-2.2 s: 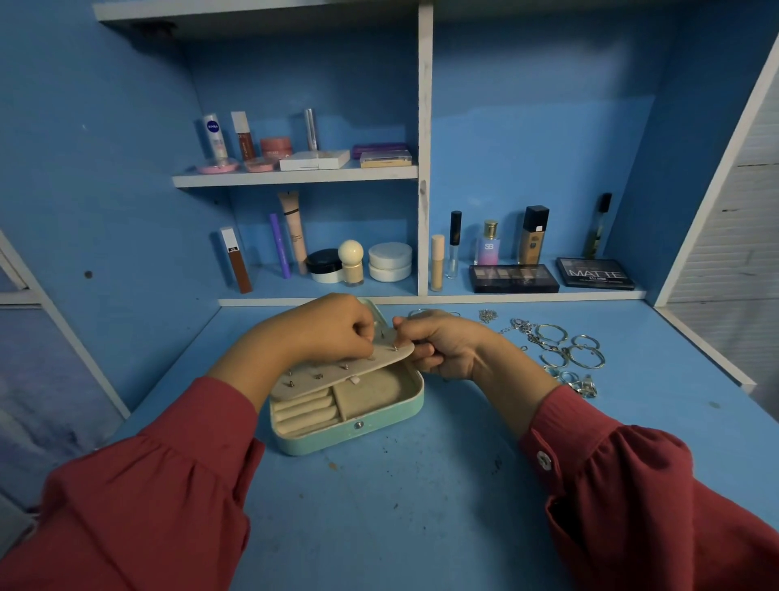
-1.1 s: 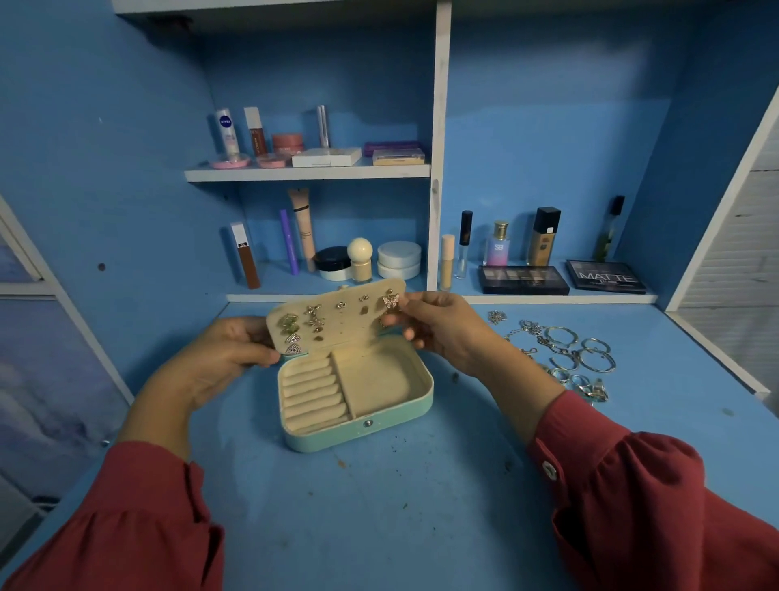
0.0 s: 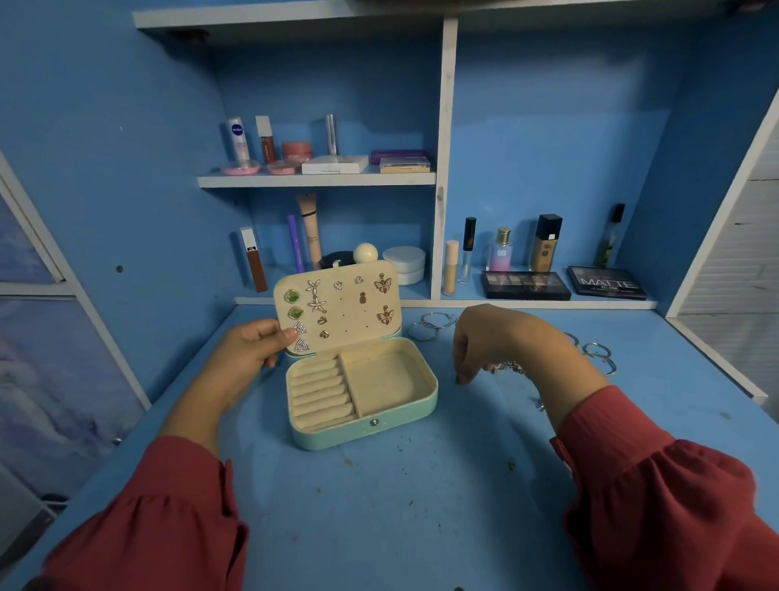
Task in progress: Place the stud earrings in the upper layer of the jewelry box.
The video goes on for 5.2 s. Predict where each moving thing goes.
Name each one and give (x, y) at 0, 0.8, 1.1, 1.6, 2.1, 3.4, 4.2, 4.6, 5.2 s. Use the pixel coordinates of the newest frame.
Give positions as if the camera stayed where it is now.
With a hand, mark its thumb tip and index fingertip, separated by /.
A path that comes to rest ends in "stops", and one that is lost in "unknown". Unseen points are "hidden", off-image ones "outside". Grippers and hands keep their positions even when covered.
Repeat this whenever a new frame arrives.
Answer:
small gold stud earring: hidden hidden hidden (381, 318) (373, 317) (365, 317) stops
right hand: (458, 383)/(460, 373) (447, 376)/(443, 373) (441, 336)/(439, 336) (385, 317)/(384, 321) (381, 316)/(373, 311) (368, 315)/(382, 294) stops

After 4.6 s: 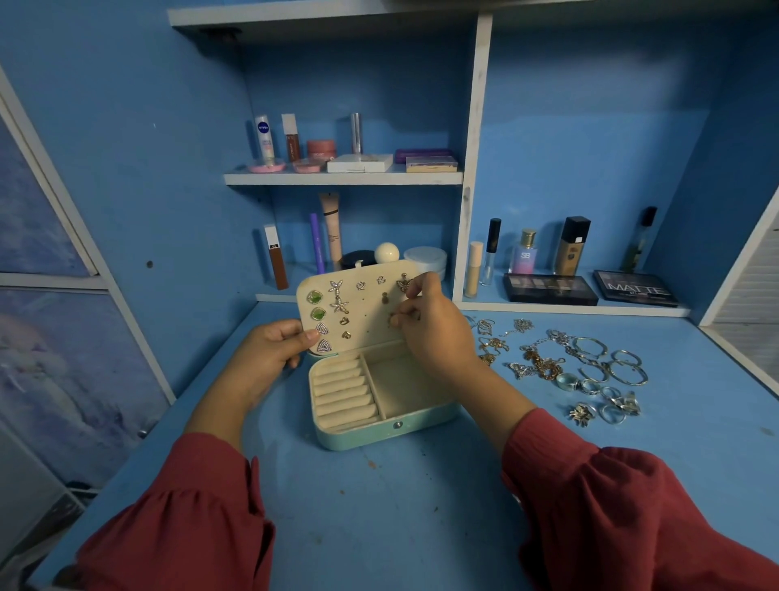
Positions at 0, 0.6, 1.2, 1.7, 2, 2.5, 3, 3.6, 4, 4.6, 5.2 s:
left hand: (317, 332)/(328, 331) (317, 333)/(327, 334) (318, 333)/(328, 331) (318, 334)/(329, 331) (319, 334)/(328, 333) (317, 336)/(328, 333) (328, 366)/(332, 345) (315, 310)/(334, 303) (493, 428)/(512, 428) (461, 453)/(488, 453) (455, 425)/(477, 412)
right hand: (396, 315)/(408, 295) (390, 315)/(403, 297) (392, 310)/(404, 296) (395, 312)/(410, 297) (394, 315)/(414, 297) (422, 294)/(408, 297) (428, 315)/(425, 315) (437, 336)/(443, 338) (436, 336)/(440, 341) (434, 336)/(437, 338) (432, 336)/(443, 341)

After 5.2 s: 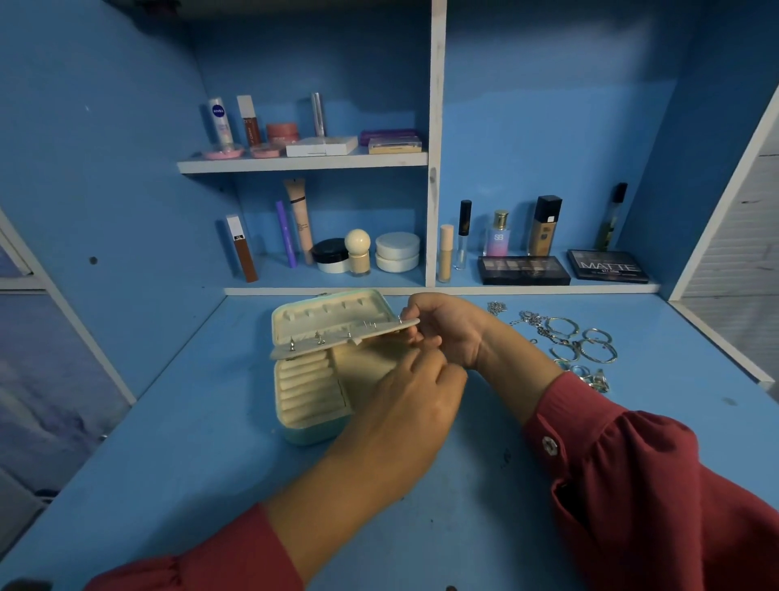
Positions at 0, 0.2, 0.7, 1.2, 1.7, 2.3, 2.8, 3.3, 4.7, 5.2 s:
mint green jewelry box: (340, 368) (379, 389) (351, 372) stops
left hand: (423, 412)/(445, 398) (411, 294)/(410, 300) (348, 313)/(354, 308) (358, 324)/(363, 308) (360, 329)/(367, 314) (361, 324)/(367, 320) (359, 324)/(368, 324) (362, 324)/(371, 325) (365, 329)/(366, 332) (370, 324)/(378, 318)

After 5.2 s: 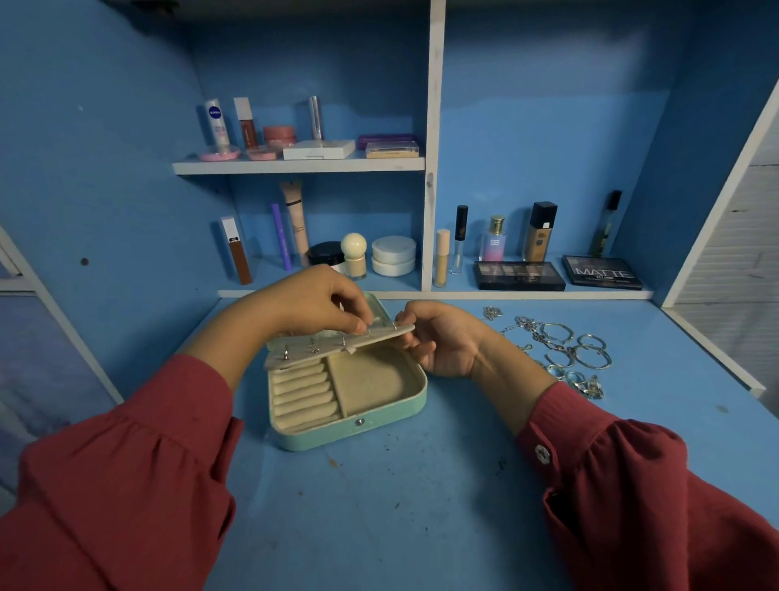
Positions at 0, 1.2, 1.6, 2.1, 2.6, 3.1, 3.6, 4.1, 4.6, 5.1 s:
left hand: (366, 329)/(374, 323) (368, 328)/(374, 327) (370, 330)/(375, 329) (370, 333)/(373, 334) (263, 364)/(286, 342) (280, 340)/(281, 345) (290, 332)/(288, 337) (294, 340)/(296, 326) stops
right hand: (398, 329)/(402, 329) (395, 329)/(400, 330) (396, 328)/(401, 330) (394, 326)/(400, 325) (388, 313)/(366, 313) (377, 300)/(379, 309) (379, 314)/(382, 308) (380, 313)/(376, 307) (376, 316)/(383, 306) (376, 306)/(376, 302)

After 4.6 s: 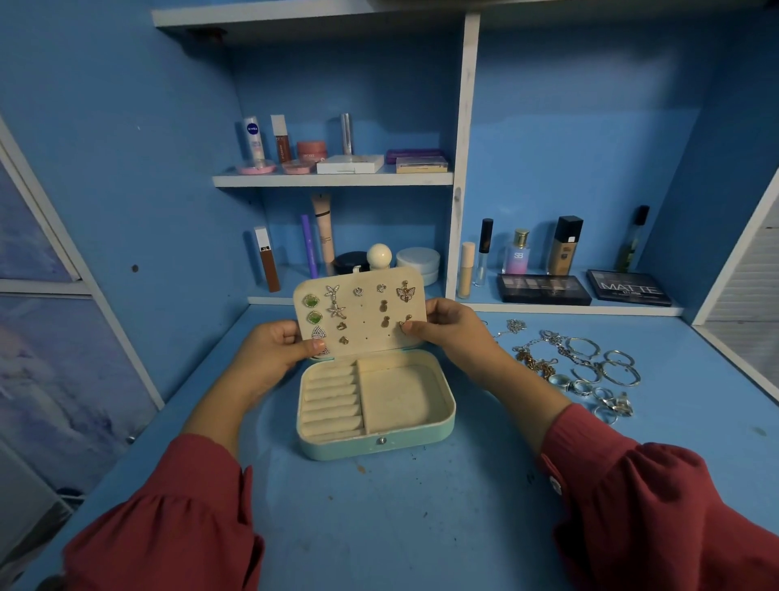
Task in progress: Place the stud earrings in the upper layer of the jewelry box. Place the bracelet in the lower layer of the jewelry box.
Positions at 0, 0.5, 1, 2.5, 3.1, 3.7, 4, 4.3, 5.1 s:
mint green jewelry box: (372, 372) (373, 372) (372, 372) (372, 370) (373, 372) (374, 381) (374, 382) (373, 383) (378, 388)
left hand: (323, 345)/(328, 331) (324, 347)/(327, 332) (319, 308)/(316, 298) (319, 318)/(315, 306) (309, 324)/(314, 313) (314, 335)/(314, 326) (313, 337)/(312, 329) (312, 336)/(312, 327) (327, 328)/(335, 323)
right hand: (403, 326)/(410, 317) (403, 316)/(403, 312) (402, 288)/(408, 287) (407, 298)/(408, 297) (419, 318)/(409, 306) (416, 321)/(414, 327) (418, 325)/(418, 333) (424, 328)/(427, 339) (479, 317)/(471, 323)

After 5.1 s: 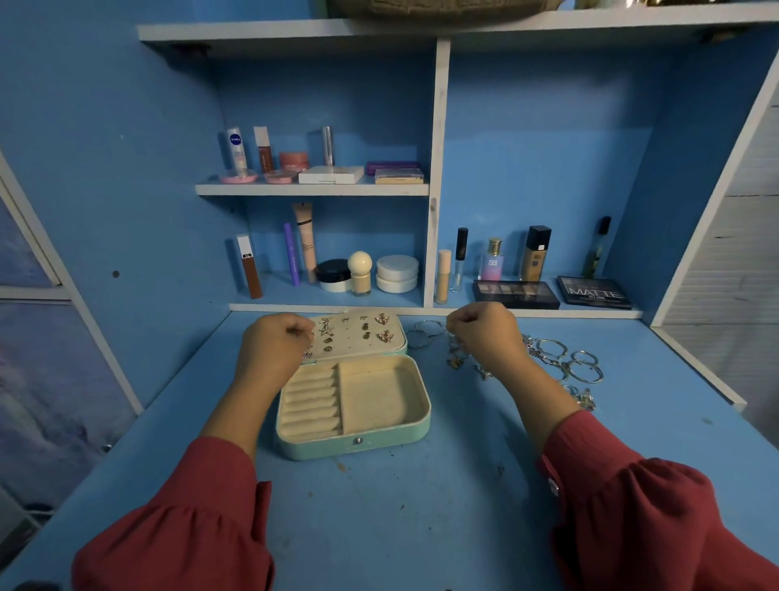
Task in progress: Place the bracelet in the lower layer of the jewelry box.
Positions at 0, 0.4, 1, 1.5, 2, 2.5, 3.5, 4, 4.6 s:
thin silver hoop bracelet: (416, 339) (416, 339) hidden hidden (371, 350) (360, 373) (361, 384) stops
thin silver hoop bracelet: (428, 328) (428, 328) (439, 313) (449, 300) (428, 314) (406, 340) (391, 376) (389, 368) (393, 385)
left hand: (308, 333)/(316, 328) (403, 325)/(407, 324) (419, 334)/(420, 332) (414, 308)/(417, 315) (364, 336)/(366, 344) (354, 352)/(358, 357) (360, 356)/(363, 365) (359, 354)/(361, 361) (348, 351)/(352, 354)
right hand: (455, 321)/(447, 326) (450, 321)/(443, 323) (451, 333)/(437, 335) (477, 290)/(462, 298) (447, 304)/(438, 307) (421, 326)/(417, 329) (399, 354)/(394, 354) (403, 353)/(394, 355) (398, 362)/(389, 361)

